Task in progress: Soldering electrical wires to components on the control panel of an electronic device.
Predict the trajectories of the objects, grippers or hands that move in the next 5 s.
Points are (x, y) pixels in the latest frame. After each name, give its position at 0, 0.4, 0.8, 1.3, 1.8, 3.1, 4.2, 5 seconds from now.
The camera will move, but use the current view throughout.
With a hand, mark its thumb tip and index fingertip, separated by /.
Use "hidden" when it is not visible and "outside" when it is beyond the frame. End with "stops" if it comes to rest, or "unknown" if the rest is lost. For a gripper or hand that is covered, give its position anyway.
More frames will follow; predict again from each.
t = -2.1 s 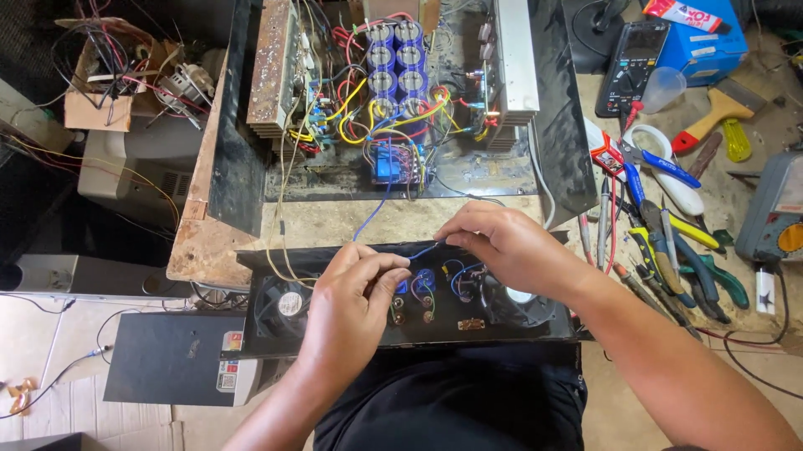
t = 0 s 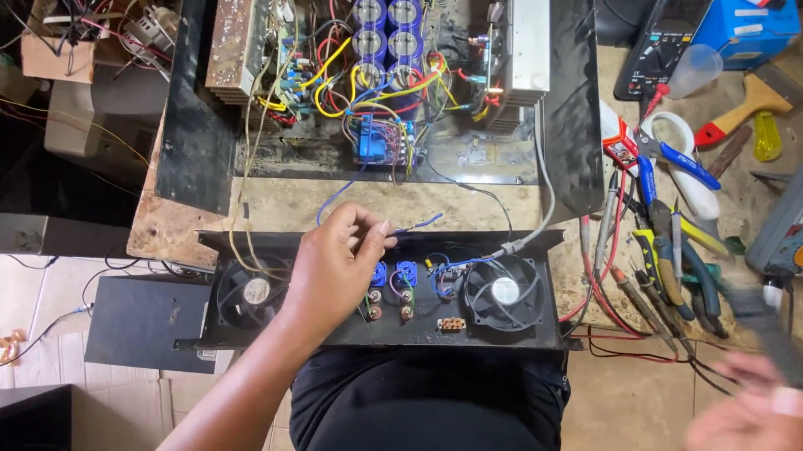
blue wire: (345, 225) (334, 233) (329, 234) (327, 233) (326, 233) (324, 234) (321, 240) (321, 240)
soldering iron: hidden (481, 317) (477, 312) (479, 311) (478, 309) (477, 307) (461, 325) (451, 314)
thin solder wire: hidden (394, 232) (389, 232) (391, 229) (391, 229) (390, 228) (313, 349) (339, 342)
left hand: (383, 226)/(379, 231) (382, 230)/(371, 241) (378, 228)/(371, 241) (381, 226)/(370, 239) (378, 225)/(370, 235) (381, 227)/(375, 237) (330, 270)/(322, 274) (338, 270)/(326, 282)

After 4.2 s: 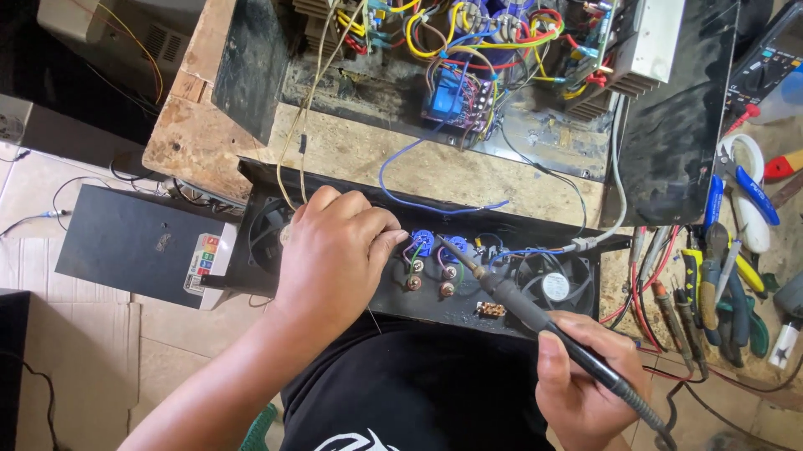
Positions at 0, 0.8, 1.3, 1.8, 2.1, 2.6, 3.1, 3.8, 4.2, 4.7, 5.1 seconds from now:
blue wire: (394, 200) (394, 200) (394, 200) (394, 200) (394, 200) (394, 200) (395, 203) (368, 212) (365, 210) (406, 212) (391, 201)
soldering iron: (533, 316) (521, 302) (518, 301) (518, 300) (536, 304) (673, 326) (714, 338) (498, 198) (507, 201) (512, 200) (502, 233)
thin solder wire: (371, 313) (388, 308) (388, 307) (389, 308) (377, 307) hidden hidden hidden hidden hidden hidden
left hand: (402, 232)/(391, 234) (397, 232)/(382, 243) (399, 232)/(383, 241) (400, 233)/(383, 243) (391, 224)/(378, 230) (452, 279)/(440, 284) (442, 235)/(433, 225) (400, 247)/(411, 251) (386, 257)/(405, 250) (415, 259)/(401, 256) (418, 231)/(380, 193)
right hand: (552, 338)/(570, 328) (529, 312)/(546, 299) (527, 311)/(545, 297) (528, 309)/(543, 298) (560, 327)/(581, 317) (729, 373)/(728, 362) (744, 386)/(768, 371) (474, 260)/(483, 242) (469, 283)/(505, 244) (466, 260)/(474, 245) (447, 302)/(460, 290)

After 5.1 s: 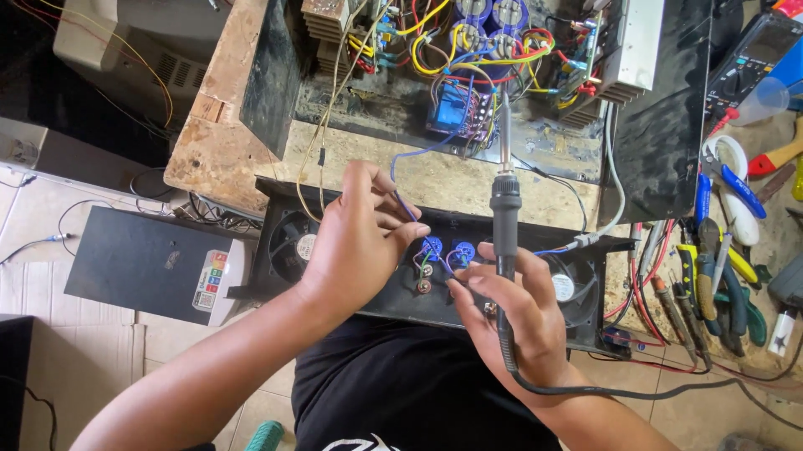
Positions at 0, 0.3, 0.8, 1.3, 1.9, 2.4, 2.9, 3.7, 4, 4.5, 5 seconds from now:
blue wire: (401, 203) (423, 209) (398, 215) (403, 207) (393, 205) (388, 199) (391, 201) (382, 202) (387, 204) (384, 201) (397, 204)
soldering iron: (506, 228) (510, 232) (517, 186) (473, 173) (663, 233) (574, 302) (571, 298) (548, 296) (582, 256) (487, 204) (455, 211)
left hand: (426, 232)/(390, 197) (441, 237)/(435, 222) (422, 265)/(394, 213) (414, 263)/(405, 273) (424, 265)/(413, 272) (419, 261)/(411, 267) (423, 261)/(415, 269) (417, 261)/(409, 270) (418, 270)/(412, 265) (418, 271)/(411, 272) (426, 271)/(415, 274)
right hand: (457, 295)/(470, 281) (458, 295)/(478, 290) (468, 252)/(483, 234) (450, 234)/(452, 215) (650, 287)/(687, 246) (597, 323)/(593, 293) (590, 315)/(587, 289) (548, 302)/(551, 282) (576, 299)/(578, 276) (464, 252)/(478, 237) (448, 252)/(447, 240)

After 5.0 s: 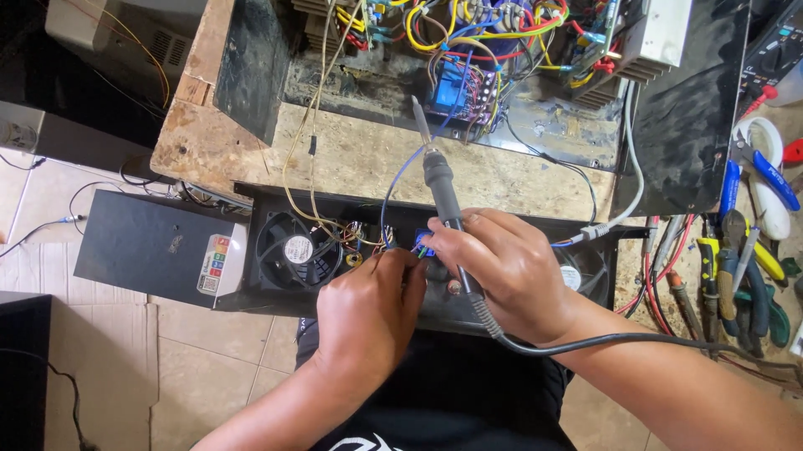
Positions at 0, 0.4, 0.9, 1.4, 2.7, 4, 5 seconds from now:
soldering iron: (447, 207) (621, 260) (536, 301) (526, 289) (526, 277) stops
right hand: (439, 251)/(437, 238) (613, 304)/(639, 258) (535, 307)/(532, 283) (520, 293)/(518, 267) (527, 283)/(523, 259) stops

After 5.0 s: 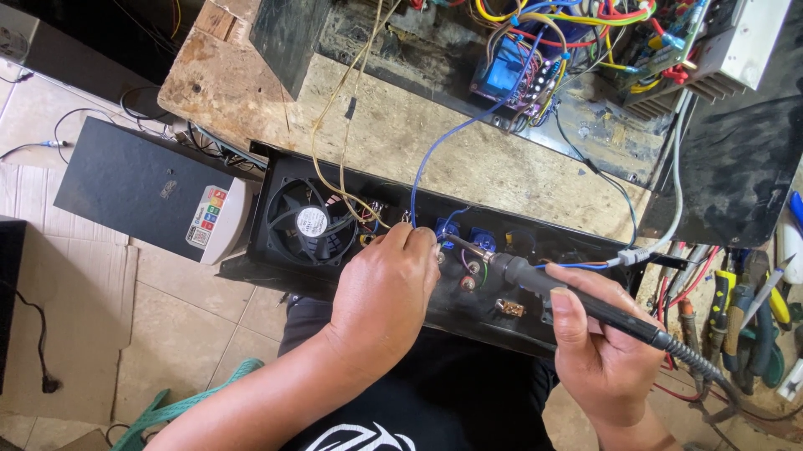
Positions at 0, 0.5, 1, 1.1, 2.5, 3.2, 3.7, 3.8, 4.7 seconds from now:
soldering iron: (560, 291) (562, 292) (564, 295) (563, 295) (563, 293) (563, 295) (598, 318) (655, 337) (748, 340)
left hand: (434, 250)/(424, 260) (434, 254)/(424, 262) (434, 252)/(423, 263) (433, 256)/(423, 263) (433, 258)/(423, 263) (433, 261)/(422, 264) (433, 252)/(425, 261) (434, 252)/(430, 256) (444, 249)/(444, 244)
right hand: (563, 296)/(559, 272) (562, 298)/(559, 272) (557, 299)/(556, 272) (557, 297)/(555, 272) (559, 297)/(555, 273) (559, 297)/(557, 272) (621, 334)/(616, 306) (705, 373)/(686, 333) (791, 390)/(746, 340)

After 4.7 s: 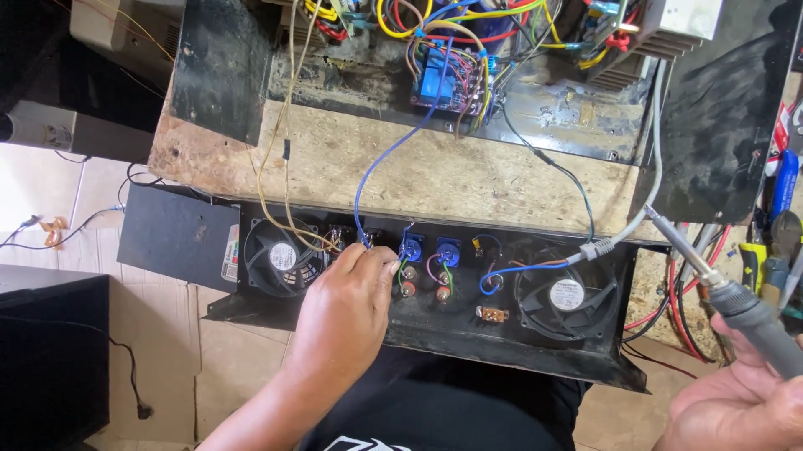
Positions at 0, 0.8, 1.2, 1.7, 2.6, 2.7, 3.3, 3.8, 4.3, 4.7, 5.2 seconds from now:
soldering iron: (759, 326) (768, 387) (660, 366) (653, 359) (647, 355) (649, 355) (646, 352) (653, 340) (661, 334) (655, 328) (656, 322)
left hand: (388, 267)/(395, 261) (398, 249)/(395, 239) (390, 247)/(398, 255) (416, 245)/(420, 239) (408, 237)/(413, 260) (422, 236)/(411, 252) (442, 234)/(434, 235) (443, 224)/(428, 239) (435, 237)/(413, 228) (445, 222)/(434, 219) (424, 248)/(421, 255)
right hand: outside/(764, 324) outside (653, 409)/(691, 388) (646, 402)/(683, 376) (640, 393)/(681, 369) (644, 394)/(683, 371) (634, 393)/(679, 373) (641, 381)/(682, 356) (640, 365)/(673, 347) (633, 359)/(670, 339) (634, 353)/(672, 332)

